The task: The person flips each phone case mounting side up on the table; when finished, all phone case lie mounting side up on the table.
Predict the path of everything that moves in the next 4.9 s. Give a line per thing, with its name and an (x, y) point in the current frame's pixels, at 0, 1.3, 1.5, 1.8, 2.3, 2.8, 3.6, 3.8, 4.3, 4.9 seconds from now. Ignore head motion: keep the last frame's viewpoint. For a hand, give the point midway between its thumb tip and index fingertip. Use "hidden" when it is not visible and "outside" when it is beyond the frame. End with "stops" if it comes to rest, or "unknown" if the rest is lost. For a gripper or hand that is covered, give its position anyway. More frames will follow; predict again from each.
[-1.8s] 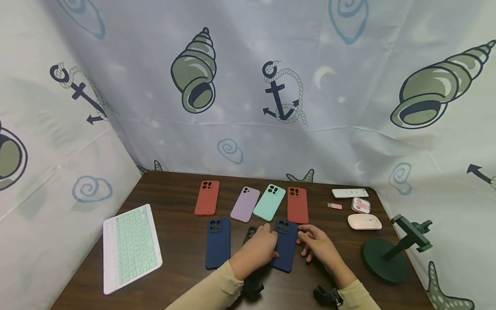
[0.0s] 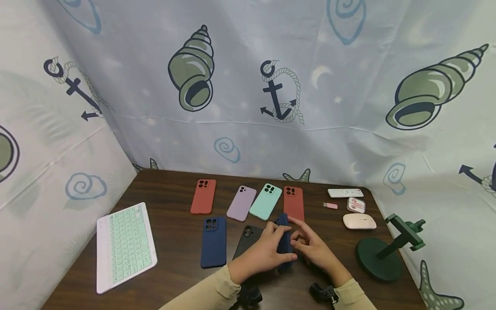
navy blue phone case: (284, 244) (293, 247) (293, 246) (294, 237) stops
black phone case: (246, 239) (246, 239) (246, 239) (246, 239) (245, 255) (248, 252) (252, 246) (253, 246) (256, 239) (253, 244)
left hand: (287, 239) (277, 245) (277, 245) (280, 244) (255, 234) (245, 234) (250, 232) (255, 231) (260, 229) (254, 226)
right hand: (285, 229) (294, 232) (294, 232) (292, 229) (256, 233) stops

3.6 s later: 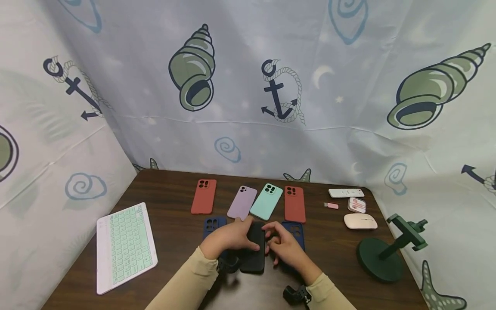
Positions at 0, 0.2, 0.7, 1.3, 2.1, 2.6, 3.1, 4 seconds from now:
black phone case: (253, 247) (254, 246) (257, 240) (254, 244) (255, 247) (259, 242) (263, 236) (263, 236)
left hand: (251, 232) (256, 231) (261, 229) (255, 226) (244, 231) (244, 232) (247, 225) (200, 219)
right hand: (259, 235) (257, 234) (258, 235) (258, 234) (261, 238) (263, 233) (258, 229) (223, 231)

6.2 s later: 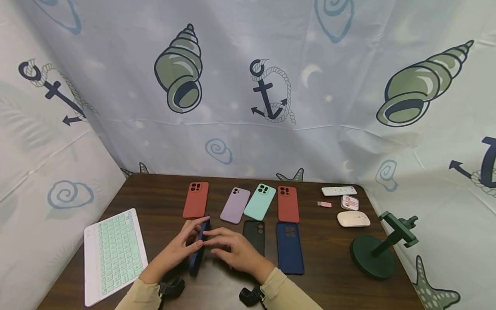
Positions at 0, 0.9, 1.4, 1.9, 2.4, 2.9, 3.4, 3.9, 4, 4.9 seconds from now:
navy blue phone case: (199, 247) (203, 252) (208, 253) stops
left hand: (199, 230) (199, 226) (197, 230) (192, 222) (193, 194) (191, 199) (198, 200) (199, 201) (199, 201) (192, 196)
right hand: (202, 247) (210, 242) (213, 239) (211, 231) (204, 202) stops

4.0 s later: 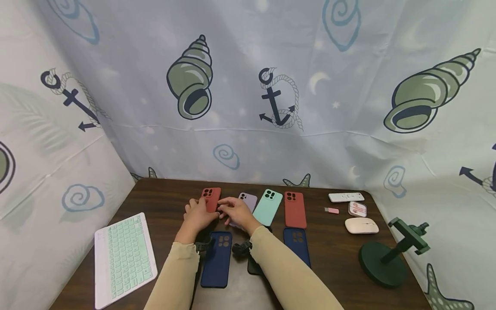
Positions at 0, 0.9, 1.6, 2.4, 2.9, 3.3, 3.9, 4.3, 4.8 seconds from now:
lavender phone case: (247, 204) (247, 204) (247, 204) (247, 204) (242, 209) (243, 209) (244, 206) (243, 202) (240, 195)
left hand: (206, 205) (200, 200) (194, 206) (218, 199) (232, 210) (232, 211) (233, 211) (234, 209) (231, 205)
right hand: (213, 205) (213, 206) (212, 206) (237, 198) (246, 205) (245, 210) (244, 206) (243, 203) (240, 210)

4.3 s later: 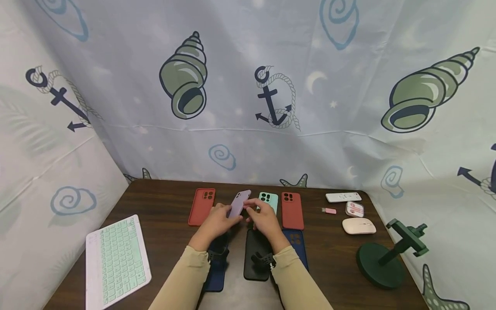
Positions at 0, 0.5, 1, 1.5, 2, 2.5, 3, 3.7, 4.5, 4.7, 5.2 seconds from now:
left hand: (230, 211) (227, 206) (221, 203) (219, 213) (237, 204) (253, 205) (256, 209) (257, 210) (257, 206) (256, 205) (249, 203)
right hand: (239, 205) (236, 211) (232, 215) (232, 216) (243, 208) (266, 204) (267, 209) (267, 205) (260, 200) (260, 198) (257, 210)

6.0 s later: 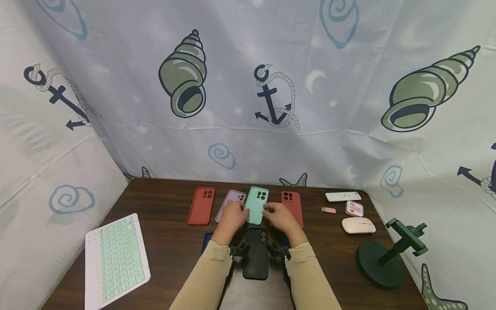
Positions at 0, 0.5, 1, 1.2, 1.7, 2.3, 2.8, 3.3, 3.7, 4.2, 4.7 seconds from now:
left hand: (240, 208) (250, 203) (275, 206) (277, 208) (279, 210) (281, 214) (282, 212) (282, 207) (281, 207) (275, 207) (268, 209)
right hand: (256, 209) (263, 204) (291, 205) (295, 207) (295, 209) (296, 207) (290, 203) (284, 203) (287, 211) stops

